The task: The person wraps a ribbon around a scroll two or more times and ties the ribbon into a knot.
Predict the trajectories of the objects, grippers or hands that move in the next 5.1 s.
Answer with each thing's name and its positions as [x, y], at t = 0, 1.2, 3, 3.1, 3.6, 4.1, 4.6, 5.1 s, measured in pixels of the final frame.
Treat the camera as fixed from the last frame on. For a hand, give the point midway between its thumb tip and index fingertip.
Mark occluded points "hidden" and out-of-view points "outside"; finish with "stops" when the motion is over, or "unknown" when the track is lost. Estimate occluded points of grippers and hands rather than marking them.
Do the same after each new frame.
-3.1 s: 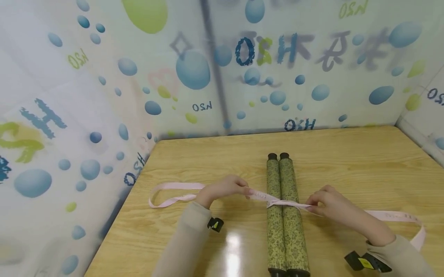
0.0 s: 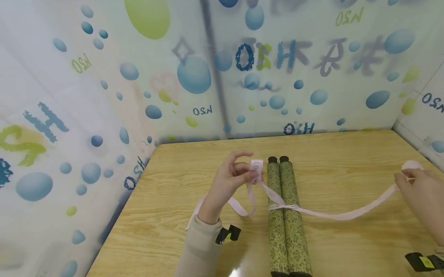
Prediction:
pink ribbon: [281, 205] [276, 205] [280, 200] [279, 202] [278, 202] [279, 201] [280, 200] [282, 195]
right hand: [391, 170] [270, 171] [253, 174] [253, 174] [252, 176] [250, 176] [252, 176] [256, 178]

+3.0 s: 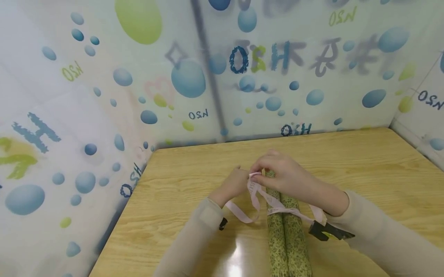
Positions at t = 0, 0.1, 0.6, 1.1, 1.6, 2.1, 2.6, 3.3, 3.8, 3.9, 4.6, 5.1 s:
pink ribbon: [276, 206] [276, 207] [275, 207] [275, 206] [276, 205] [278, 201] [276, 206] [261, 204] [263, 201] [264, 202] [268, 206] [271, 208]
right hand: [248, 179] [248, 179] [247, 181] [245, 182] [247, 182] [251, 184] [249, 186] [258, 198] [262, 225] [262, 226] [275, 241] [291, 253]

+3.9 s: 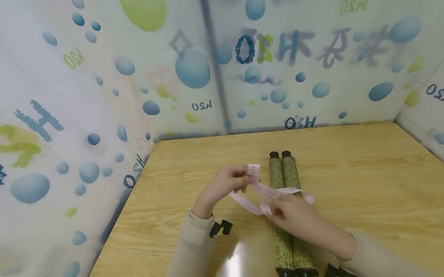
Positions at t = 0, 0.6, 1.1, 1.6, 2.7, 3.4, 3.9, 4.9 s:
pink ribbon: [270, 195] [275, 199] [278, 201] [282, 201] [279, 202] [285, 201] [293, 206] [296, 199]
left hand: [253, 180] [247, 179] [246, 179] [243, 181] [253, 199] [278, 231] [291, 210] [293, 195]
right hand: [268, 218] [282, 233] [299, 244] [335, 237] [319, 227] [290, 195] [289, 194] [292, 193]

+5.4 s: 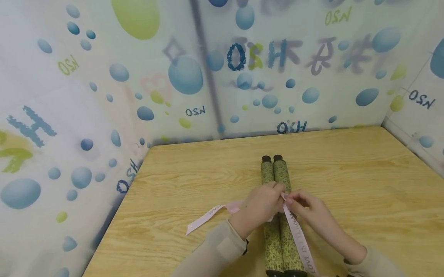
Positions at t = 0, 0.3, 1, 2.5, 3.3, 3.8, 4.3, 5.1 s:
pink ribbon: [285, 200] [286, 200] [287, 200] [286, 203] [286, 204] [278, 209] stops
left hand: [281, 195] [282, 198] [279, 199] [250, 201] [238, 198] [217, 201] [214, 199] [211, 200]
right hand: [283, 199] [283, 195] [289, 190] [304, 195] [309, 198] [318, 208] [323, 207] [327, 197]

